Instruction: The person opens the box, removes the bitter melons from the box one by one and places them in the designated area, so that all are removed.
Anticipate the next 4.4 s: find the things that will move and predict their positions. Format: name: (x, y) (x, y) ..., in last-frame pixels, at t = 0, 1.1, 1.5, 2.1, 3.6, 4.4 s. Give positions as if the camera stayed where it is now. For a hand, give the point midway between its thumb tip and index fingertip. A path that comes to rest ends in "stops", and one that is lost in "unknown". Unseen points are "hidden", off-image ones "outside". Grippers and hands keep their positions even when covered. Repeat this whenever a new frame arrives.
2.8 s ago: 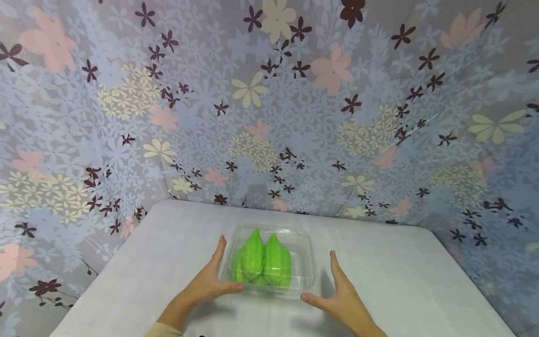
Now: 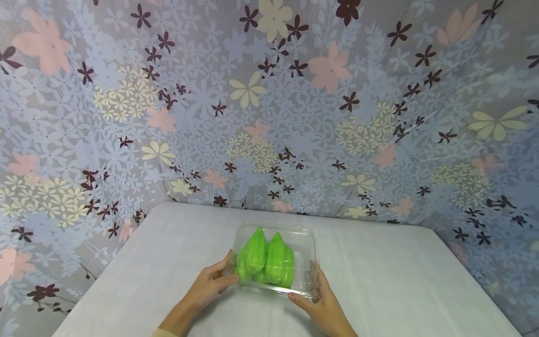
left hand: (243, 261) (246, 262) (249, 254) (249, 247) unknown
right hand: (309, 273) (313, 272) (316, 270) (319, 269) (294, 249) (285, 256)

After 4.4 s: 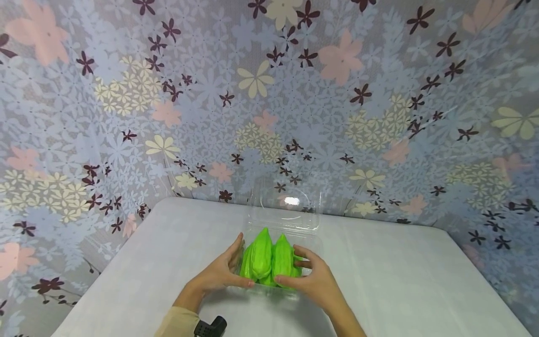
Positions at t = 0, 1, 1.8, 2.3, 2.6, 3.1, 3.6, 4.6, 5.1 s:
green bitter melon: (283, 258) (282, 258) (283, 256) (287, 254) (290, 251) (305, 243) (322, 239) (357, 238) (377, 240)
right hand: (291, 258) (286, 261) (290, 259) (294, 257) (298, 253) (313, 245) (330, 242) (365, 239) (387, 241)

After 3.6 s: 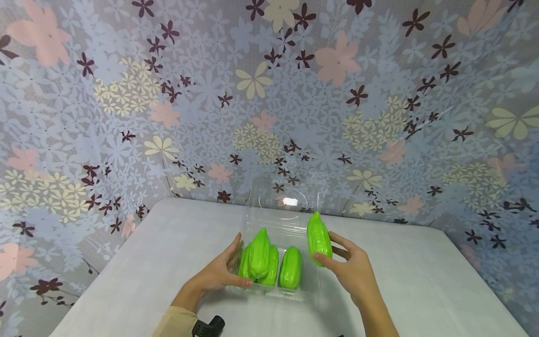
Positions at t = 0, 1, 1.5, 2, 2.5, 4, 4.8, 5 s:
green bitter melon: (319, 239) (354, 237) (375, 240) (392, 246) (396, 255) (396, 269) stops
right hand: (327, 241) (362, 238) (383, 241) (401, 244) (406, 254) (418, 262) (397, 236) (387, 236)

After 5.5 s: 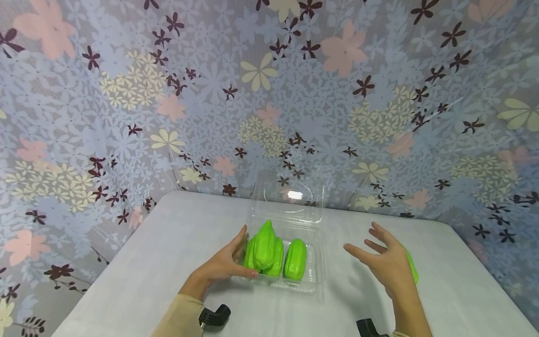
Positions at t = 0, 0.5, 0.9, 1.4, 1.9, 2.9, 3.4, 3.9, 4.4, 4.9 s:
green bitter melon: (296, 259) (296, 259) (296, 259) (296, 259) (296, 259) (294, 258) (294, 259) (295, 257) (297, 251) (308, 242)
right hand: (366, 231) (345, 234) (331, 237) (319, 241) (308, 245) (299, 254) (297, 255) (299, 254) (302, 248) (313, 241)

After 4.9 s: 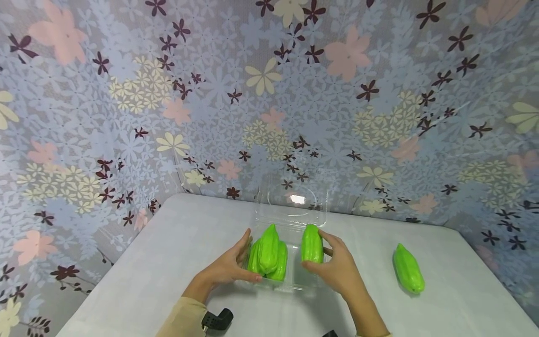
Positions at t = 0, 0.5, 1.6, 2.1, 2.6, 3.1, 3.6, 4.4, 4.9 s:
green bitter melon: (312, 246) (328, 242) (364, 248) (378, 256) (386, 264) (389, 267) stops
right hand: (316, 245) (332, 241) (370, 245) (383, 252) (393, 259) (397, 263) (394, 264) (395, 264) (387, 243)

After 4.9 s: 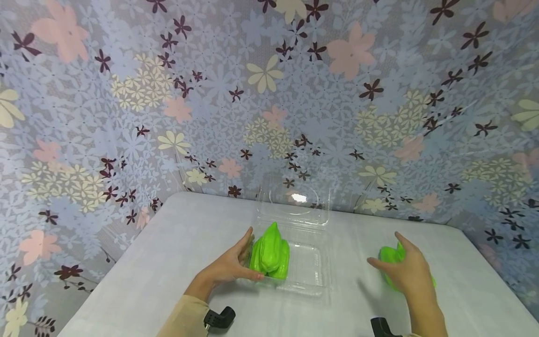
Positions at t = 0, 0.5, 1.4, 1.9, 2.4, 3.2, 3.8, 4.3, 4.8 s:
right hand: (390, 243) (371, 234) (337, 236) (322, 240) (301, 244) (279, 248) (274, 249) (271, 249) (275, 245)

